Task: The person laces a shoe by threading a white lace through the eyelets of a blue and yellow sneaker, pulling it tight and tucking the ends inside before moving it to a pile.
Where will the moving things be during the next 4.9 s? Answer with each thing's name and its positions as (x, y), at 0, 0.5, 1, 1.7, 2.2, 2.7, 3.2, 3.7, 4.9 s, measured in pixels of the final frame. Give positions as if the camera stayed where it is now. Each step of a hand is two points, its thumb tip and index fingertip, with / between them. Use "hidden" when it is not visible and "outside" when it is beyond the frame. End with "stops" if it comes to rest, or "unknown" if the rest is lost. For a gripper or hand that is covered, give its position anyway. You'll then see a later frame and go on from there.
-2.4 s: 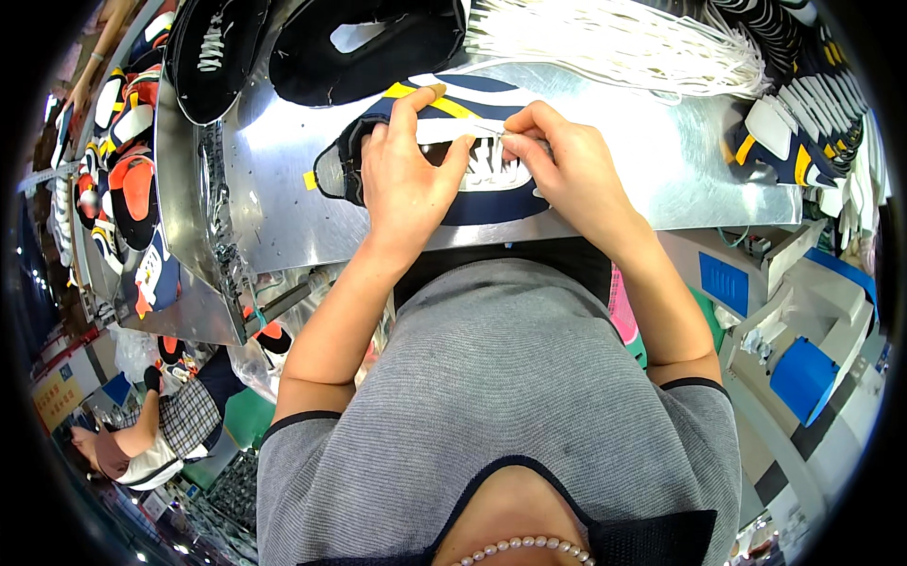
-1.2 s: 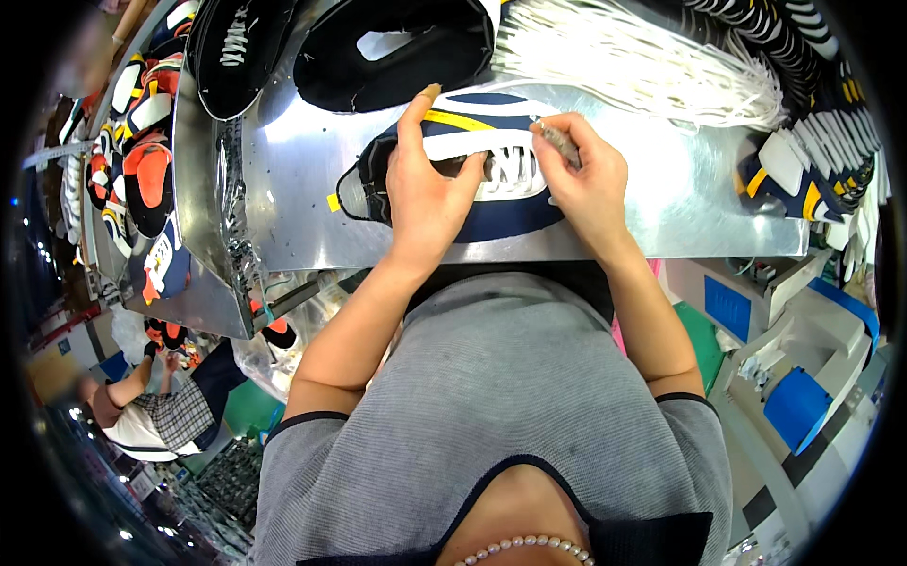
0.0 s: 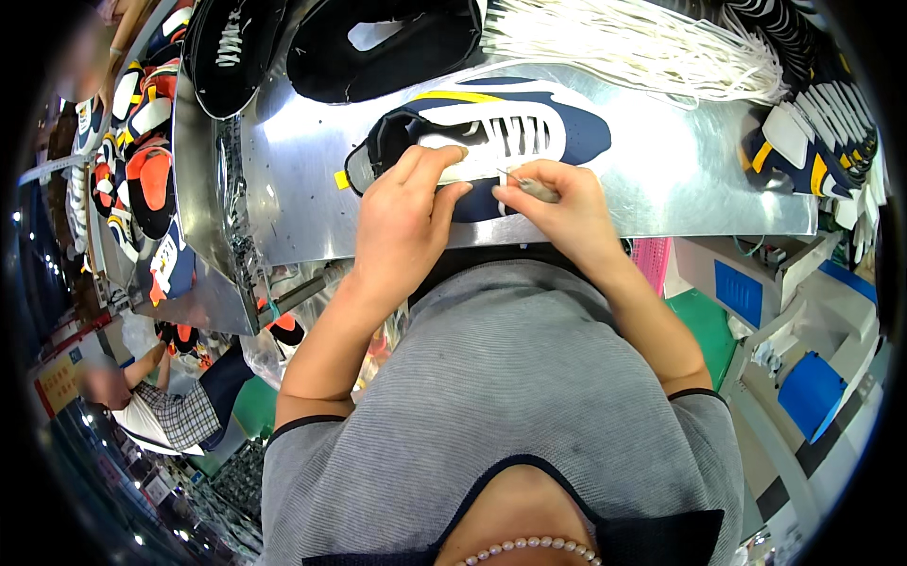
navy, white and yellow sneaker upper: (479, 141) (469, 139) (475, 137) (519, 153) (531, 171) (530, 174) (457, 201) (207, 104) (265, 17)
white shoelace: (516, 139) (505, 127) (515, 134) (566, 165) (532, 166) (536, 164) (508, 181) (221, 103) (271, 14)
small metal lacing awl: (531, 185) (530, 148) (533, 186) (571, 203) (567, 93) (569, 90) hidden hidden (525, 151)
left hand: (460, 188)/(453, 153) (483, 178)/(461, 154) (489, 186)/(476, 165) (495, 205)/(491, 171) (495, 200)/(505, 195) (482, 203)/(495, 196) (400, 244)/(404, 211) (260, 29)/(235, 31) outside
right hand: (506, 196)/(509, 189) (493, 147)/(499, 146) (512, 182)/(529, 183) (582, 213)/(587, 204) (566, 104)/(564, 93) (569, 98)/(568, 86) (533, 123)/(521, 117) (521, 128)/(511, 124) (522, 153)/(512, 139)

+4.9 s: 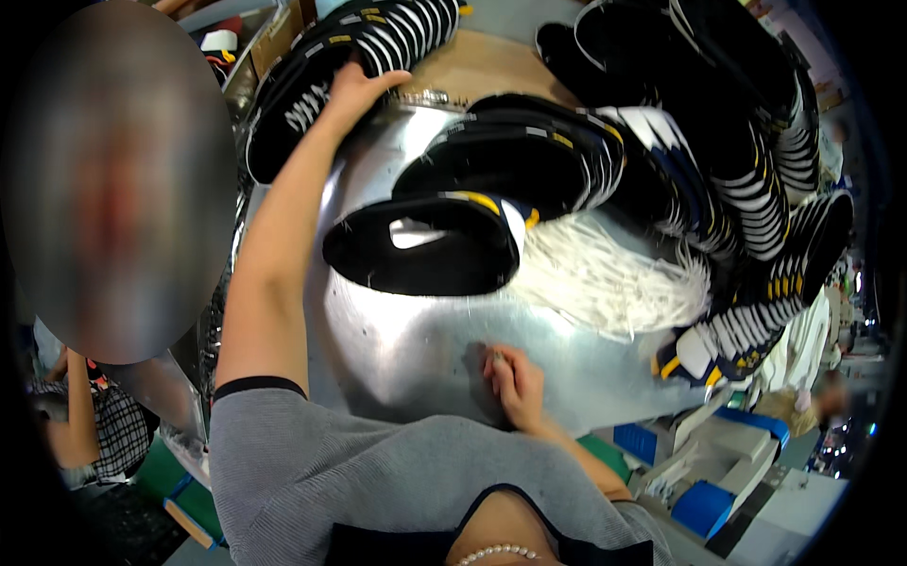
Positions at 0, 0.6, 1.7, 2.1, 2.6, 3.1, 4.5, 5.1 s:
navy, white and yellow sneaker upper: (424, 243) (341, 273) (375, 355) (404, 341) (412, 363) (400, 371) (437, 351) (434, 365)
white shoelace: hidden (498, 300) (451, 410) (447, 419) (455, 410) (452, 412) (507, 360) (478, 381)
small metal lacing awl: (497, 361) (509, 317) (484, 352) (474, 366) (476, 380) hidden (513, 453) (505, 328)
left hand: (392, 77)/(376, 63) (243, 268)/(237, 251) (422, 332)/(415, 359) (424, 352)/(447, 347) (441, 370)/(445, 354) (448, 390)/(451, 368) (432, 363)/(425, 330) (463, 382)/(451, 365)
right hand: (495, 361)/(489, 349) (508, 323)/(510, 305) (455, 343)/(452, 338) (454, 367)/(446, 369) (470, 390)/(473, 374) (465, 367)/(470, 357) (497, 458)/(498, 449) (482, 336)/(485, 317)

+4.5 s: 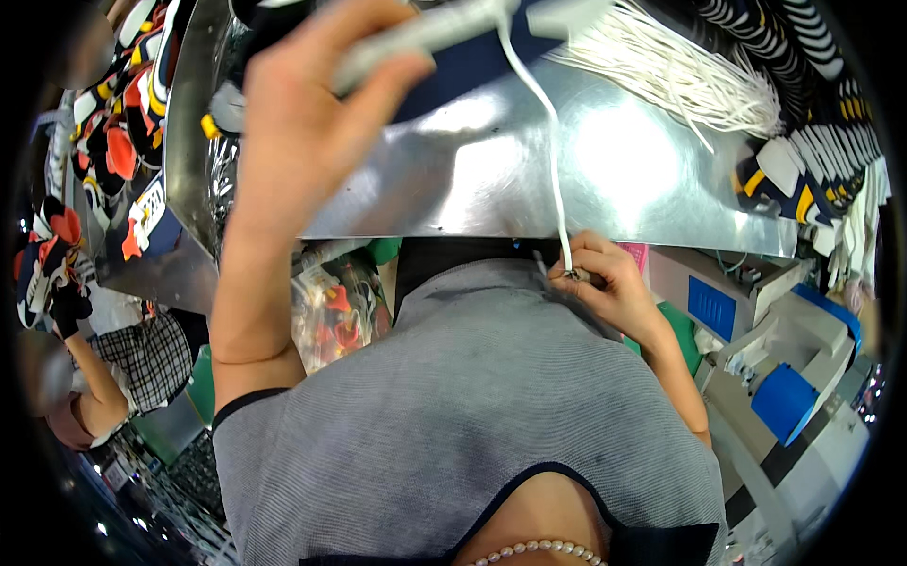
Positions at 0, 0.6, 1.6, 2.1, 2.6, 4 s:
navy, white and yellow sneaker upper: (418, 50) (452, 133) (450, 136) (456, 131) (511, 110) (534, 141)
white shoelace: (553, 141) (512, 152) (509, 143) (526, 95) (552, 208) (346, 93)
small metal lacing awl: (575, 275) (535, 79) (535, 177) (597, 155) (656, 137) (661, 153)
left hand: (416, 72)/(402, 37) (491, 152)/(476, 137) (485, 142)/(470, 142) (489, 147)/(503, 127) (524, 161)/(535, 140) (189, 79)/(187, 78)
right hand: (555, 281)/(555, 269) (504, 86)/(506, 67) (528, 176)/(534, 173) (523, 156)/(536, 146) (611, 138)/(633, 115) (635, 143)/(642, 136)

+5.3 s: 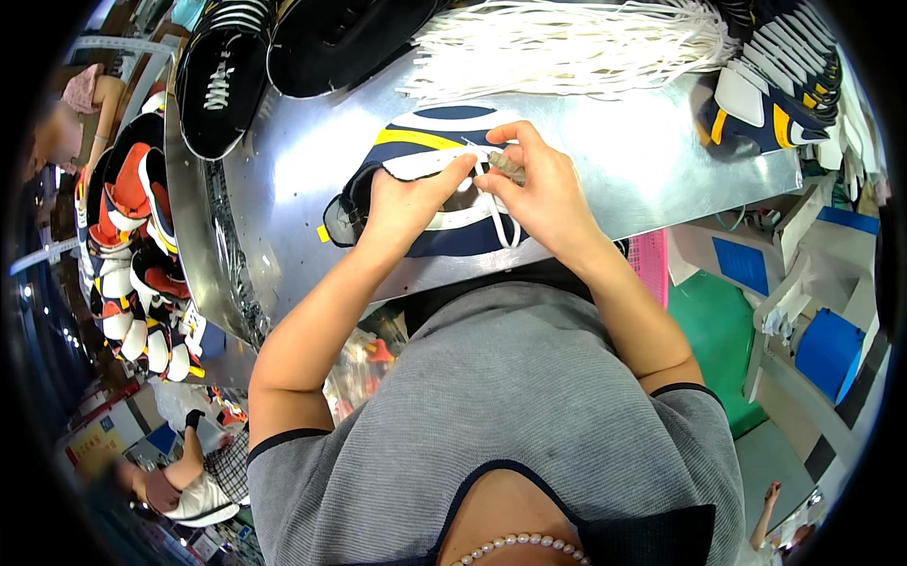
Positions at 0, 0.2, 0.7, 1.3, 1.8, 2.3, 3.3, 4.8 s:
navy, white and yellow sneaker upper: (439, 184) (438, 185) (446, 192) (427, 188) (436, 190) (439, 185) (418, 191) (415, 227)
white shoelace: (496, 205) (492, 210) (498, 222) (487, 207) (479, 197) (481, 180) (450, 185) (458, 230)
small metal lacing awl: (505, 166) (524, 171) hidden hidden hidden (495, 216) (463, 219) (456, 177)
left hand: (471, 159)/(459, 156) (467, 167)/(455, 157) (467, 181)/(469, 186) (465, 174)/(450, 152) (355, 247)/(344, 231) (452, 207)/(424, 187) (448, 236)/(432, 220) (441, 223)/(400, 181)
right hand: (479, 178)/(496, 144) (497, 176)/(509, 159) (491, 170)/(500, 168) (469, 140)/(474, 125) (479, 119)/(486, 100) (490, 222)/(494, 197) (465, 214)/(478, 203) (433, 194)/(431, 189)

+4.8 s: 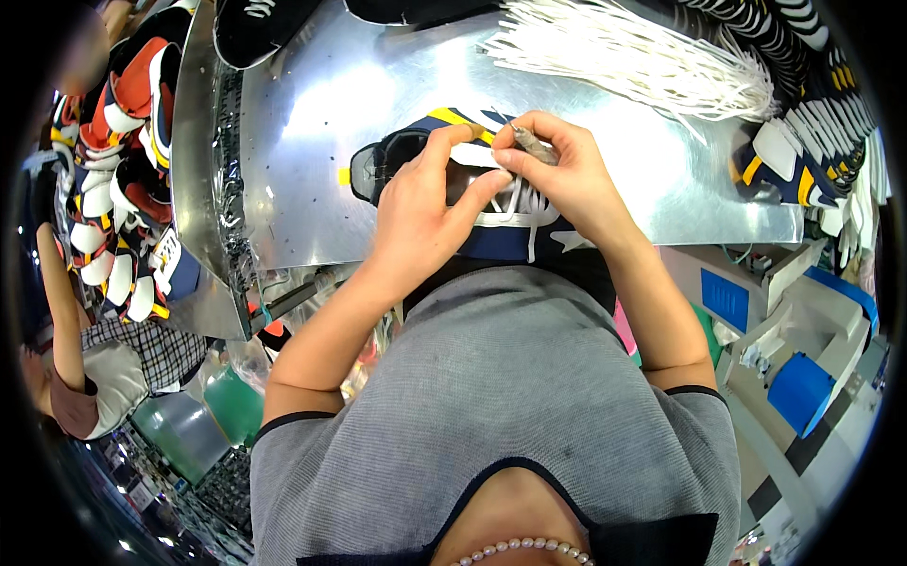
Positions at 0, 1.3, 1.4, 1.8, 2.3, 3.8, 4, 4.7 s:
navy, white and yellow sneaker upper: (475, 184) (471, 183) (476, 179) (478, 176) (477, 169) (469, 106) (469, 133) (473, 132)
white shoelace: (522, 198) (509, 211) (503, 208) (525, 199) (499, 185) (517, 145) (515, 137) (518, 132)
small metal lacing awl: (534, 144) (511, 170) (517, 169) (541, 168) hidden (535, 261) (563, 154) (564, 179)
left hand: (506, 186)/(469, 133) (487, 181)/(471, 145) (488, 182)/(479, 145) (483, 172)/(463, 132) (473, 170)/(462, 131) (479, 157)/(478, 129) (484, 169)/(488, 135) (506, 159)/(485, 146)
right hand: (506, 155)/(503, 149) (506, 176)/(520, 163) (495, 173)/(511, 159) (525, 174)/(544, 162) (512, 163)/(519, 140) (509, 277)/(513, 268) (528, 161)/(528, 152) (548, 176)/(555, 165)

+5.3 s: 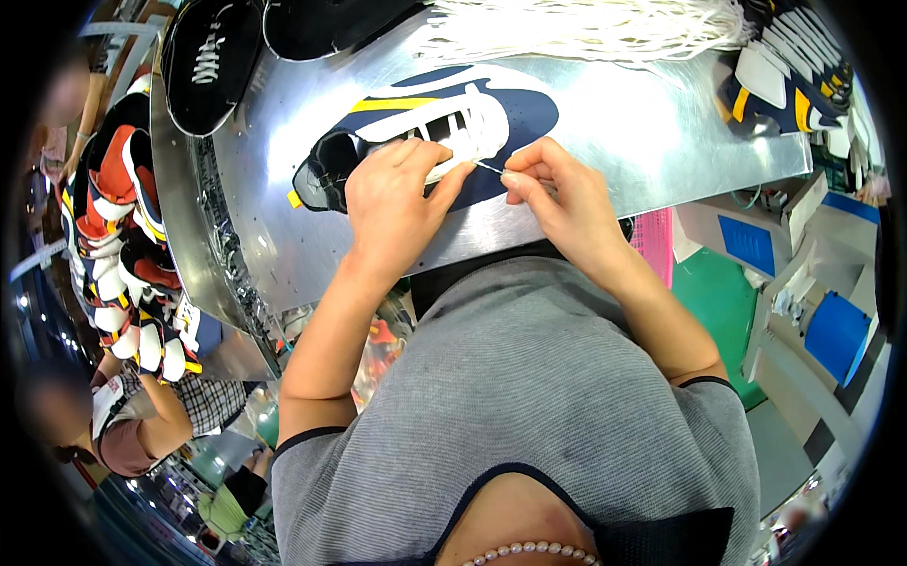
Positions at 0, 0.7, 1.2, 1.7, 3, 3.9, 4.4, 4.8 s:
navy, white and yellow sneaker upper: (428, 137) (415, 160) (416, 171) (423, 178) (427, 175) (431, 154) stops
white shoelace: (461, 136) (455, 171) (465, 201) (475, 174) (479, 177) (485, 128) hidden hidden
small metal lacing awl: (517, 177) (621, 142) (474, 146) (509, 120) (501, 150) hidden hidden hidden
left hand: (465, 170)/(442, 162) (448, 201)/(438, 195) (453, 209)/(449, 202) (459, 195)/(417, 138) (459, 161)/(419, 122) (449, 132)/(384, 80) (463, 140)/(428, 78) (462, 135)/(428, 79)
right hand: (509, 175)/(517, 174) (569, 162)/(570, 139) (453, 161)/(449, 139) (467, 140)/(465, 135) (492, 155)/(500, 146) (504, 88)/(501, 77) (484, 124)/(467, 111) (504, 107)/(484, 92)

